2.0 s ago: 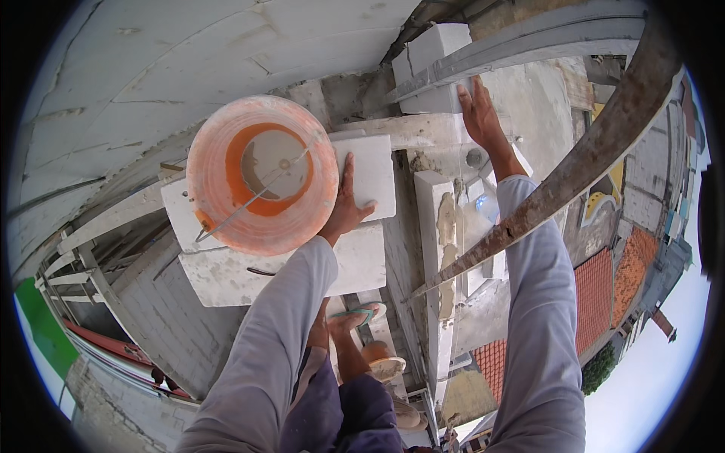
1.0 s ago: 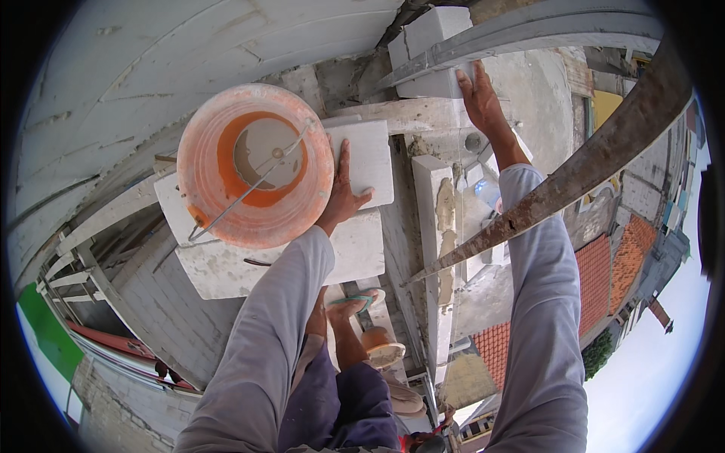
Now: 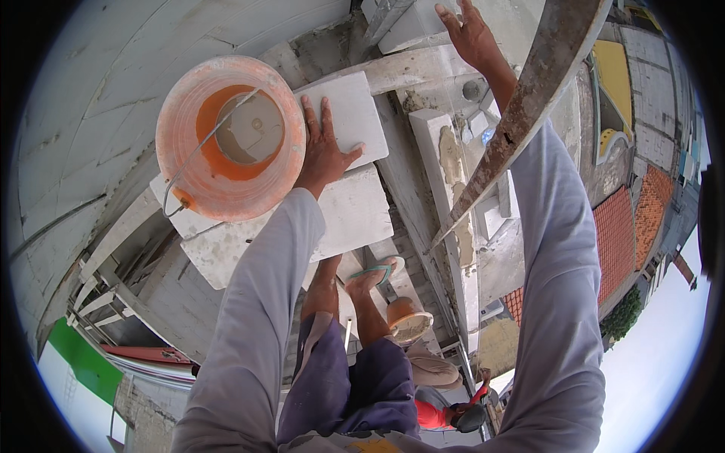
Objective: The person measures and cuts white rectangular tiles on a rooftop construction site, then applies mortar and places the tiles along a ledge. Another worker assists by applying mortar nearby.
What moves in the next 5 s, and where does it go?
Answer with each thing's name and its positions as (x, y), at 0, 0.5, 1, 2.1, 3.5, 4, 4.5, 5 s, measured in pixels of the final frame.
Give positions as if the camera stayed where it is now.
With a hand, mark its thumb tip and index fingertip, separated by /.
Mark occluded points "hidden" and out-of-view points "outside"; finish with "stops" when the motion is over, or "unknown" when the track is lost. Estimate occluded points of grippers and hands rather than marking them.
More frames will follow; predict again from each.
pointed mortar trowel: hidden (393, 331) (393, 331) (393, 331) (384, 332) (383, 331) (395, 306) (451, 269)
left hand: (361, 149)/(323, 100) (338, 152)/(313, 108) (338, 273)/(331, 246) (335, 339)/(329, 323) (355, 325)/(352, 307) (348, 322)/(344, 304) stops
right hand: (441, 18)/outside (494, 269)/(505, 256) (363, 359)/(370, 349) (352, 362)/(359, 351) (376, 334)/(378, 341) (373, 333)/(369, 336) (376, 311)/(369, 310) (443, 273)/(435, 257)

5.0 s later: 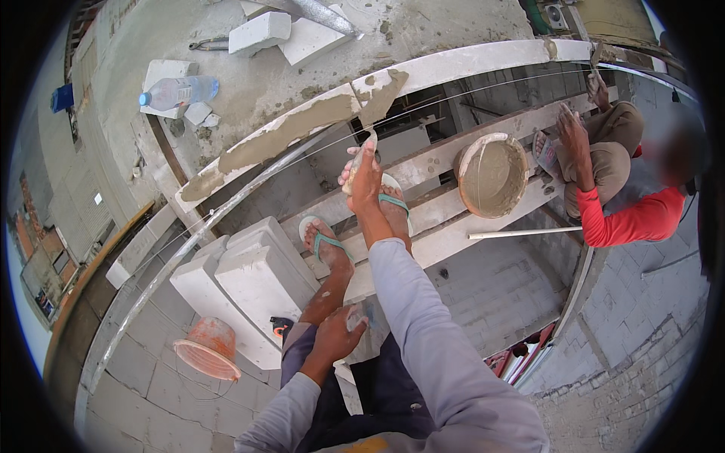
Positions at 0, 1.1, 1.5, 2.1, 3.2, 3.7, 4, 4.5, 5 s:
pointed mortar trowel: (372, 122) (398, 127) (343, 140) (332, 144) (409, 150) (475, 222) (488, 212) (487, 202) (420, 102)
left hand: (365, 321)/(356, 307) (374, 321)/(366, 309) (375, 322)/(368, 310) (381, 320)/(373, 308) (380, 317)/(372, 305) (381, 315)/(372, 303) (379, 314)/(370, 303) stops
right hand: (373, 141)/(351, 150) (399, 157)/(406, 153) (352, 182)/(363, 168) (342, 178)/(353, 167) (410, 186)/(421, 172) (469, 251)/(480, 244) (481, 237)/(491, 232) (480, 223)/(478, 225) (428, 126)/(401, 123)

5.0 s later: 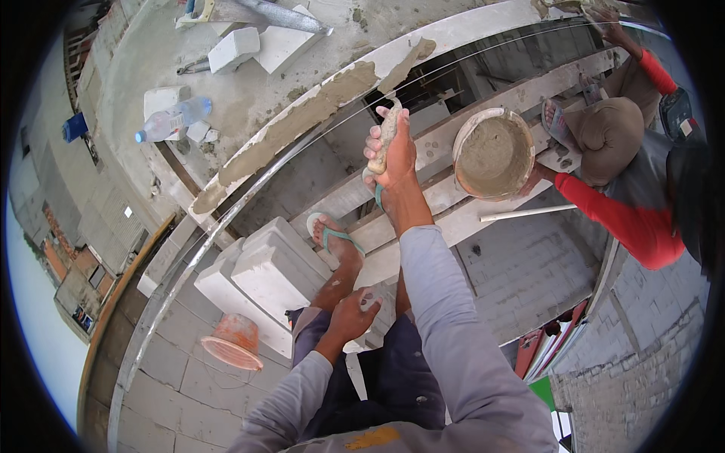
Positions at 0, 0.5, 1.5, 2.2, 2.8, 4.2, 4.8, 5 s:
pointed mortar trowel: (392, 91) (416, 87) (464, 75) (433, 171) (476, 173) (479, 172) hidden hidden
orange and black tape measure: hidden hidden hidden hidden hidden (307, 320) (236, 310) (238, 310)
white block with grey stains: (272, 277) (272, 277) (272, 277) (272, 277) (272, 277) (272, 277) (295, 316) (300, 310)
left hand: (381, 301)/(371, 290) (378, 304)/(372, 293) (377, 304)/(370, 296) (380, 301)/(373, 290) (376, 296)/(369, 286) (324, 319)/(309, 326) (251, 295)/(239, 304) (280, 306)/(268, 318)
right hand: (407, 113)/(380, 114) (424, 111)/(425, 120) (427, 98)/(448, 93) (416, 206)/(434, 191) (479, 195)/(477, 200) (473, 181)/(480, 157) (279, 257)/(275, 229) (276, 254)/(276, 225)

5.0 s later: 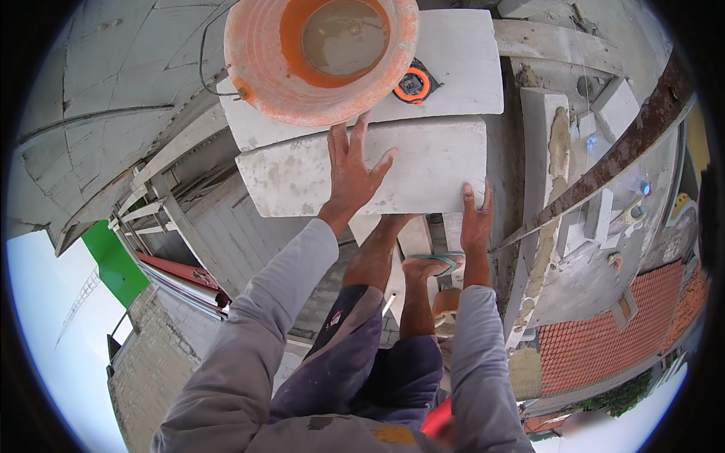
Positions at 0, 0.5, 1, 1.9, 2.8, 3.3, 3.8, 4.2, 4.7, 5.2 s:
pointed mortar trowel: hidden hidden (442, 318) (442, 318) (442, 318) (442, 318) (442, 318) (438, 302) (439, 313) (494, 336)
white block with grey stains: (362, 170) (355, 204) (405, 327) (496, 422) (493, 405) (508, 410) stops
left hand: (386, 151)/(358, 111) (254, 202)/(269, 193) (236, 254)/(240, 240) (528, 385)/(527, 350) (500, 428)/(519, 403) (396, 327)/(419, 300) (401, 305)/(420, 281) (398, 306)/(416, 279) (400, 311)/(416, 288) (395, 312)/(411, 289)
right hand: (466, 185)/(483, 179) (457, 241)/(473, 235) (465, 348)/(447, 333) (409, 423)/(409, 407) (417, 414)/(420, 401) (428, 335)/(423, 326) (407, 317)/(406, 317) (428, 294)/(420, 297) (418, 307)/(409, 298) (488, 328)/(484, 319)

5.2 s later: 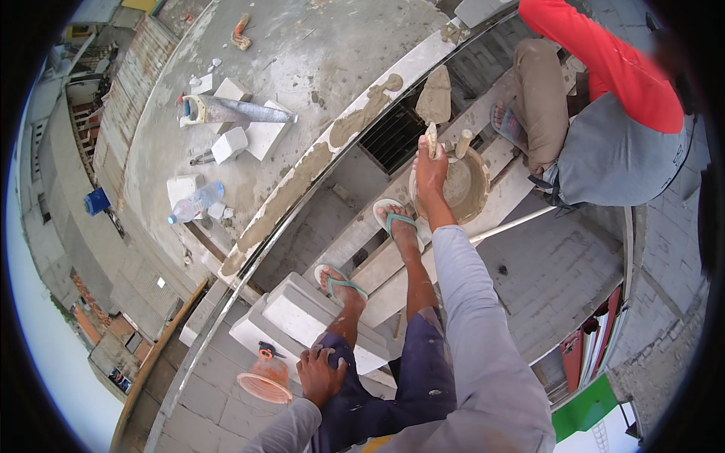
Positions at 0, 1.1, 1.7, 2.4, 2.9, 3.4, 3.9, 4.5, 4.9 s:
pointed mortar trowel: (434, 110) (439, 61) (431, 98) (436, 60) (429, 64) (413, 106) (405, 116) (456, 212) (450, 203)
right hand: (424, 138)/(422, 143) (443, 85)/(434, 88) (428, 124)/(435, 127) (463, 92)/(456, 75) (438, 95)/(447, 84) (419, 131)/(425, 133) (403, 144)/(408, 145) (453, 242)/(465, 235) (453, 226)/(466, 220)

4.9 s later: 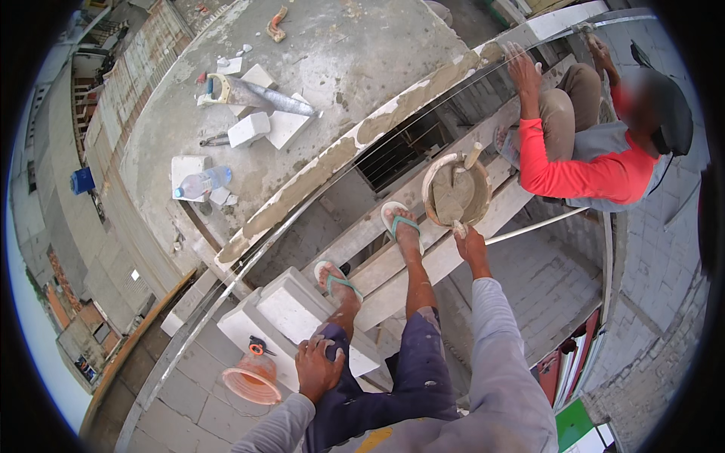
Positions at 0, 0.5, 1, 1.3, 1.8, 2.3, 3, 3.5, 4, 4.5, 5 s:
pointed mortar trowel: (452, 210) (452, 210) (429, 144) (395, 150) (465, 215) (450, 221) stops
white rectangular block: (296, 309) (296, 309) (296, 309) (296, 309) (296, 309) (296, 309) (304, 329) (306, 334) (291, 337) (292, 326) (298, 330)
left hand: (340, 353)/(331, 344) (353, 353)/(340, 346) (364, 353)/(350, 347) (367, 353)/(354, 348) (374, 354)/(362, 352) (356, 354)/(359, 352) (372, 370)/(383, 363) (361, 380)/(370, 380) (353, 365)/(328, 370) (352, 373)/(329, 372) (347, 381)/(323, 371)
right hand: (454, 231)/(464, 226) (452, 228)/(460, 223) (439, 174)/(432, 177) (418, 164)/(403, 173) (472, 238)/(479, 228) (456, 223)/(463, 205) (285, 291)/(283, 276) (286, 298)/(288, 281) (282, 321)/(265, 305) (298, 325)/(288, 327) (319, 307)/(308, 308)

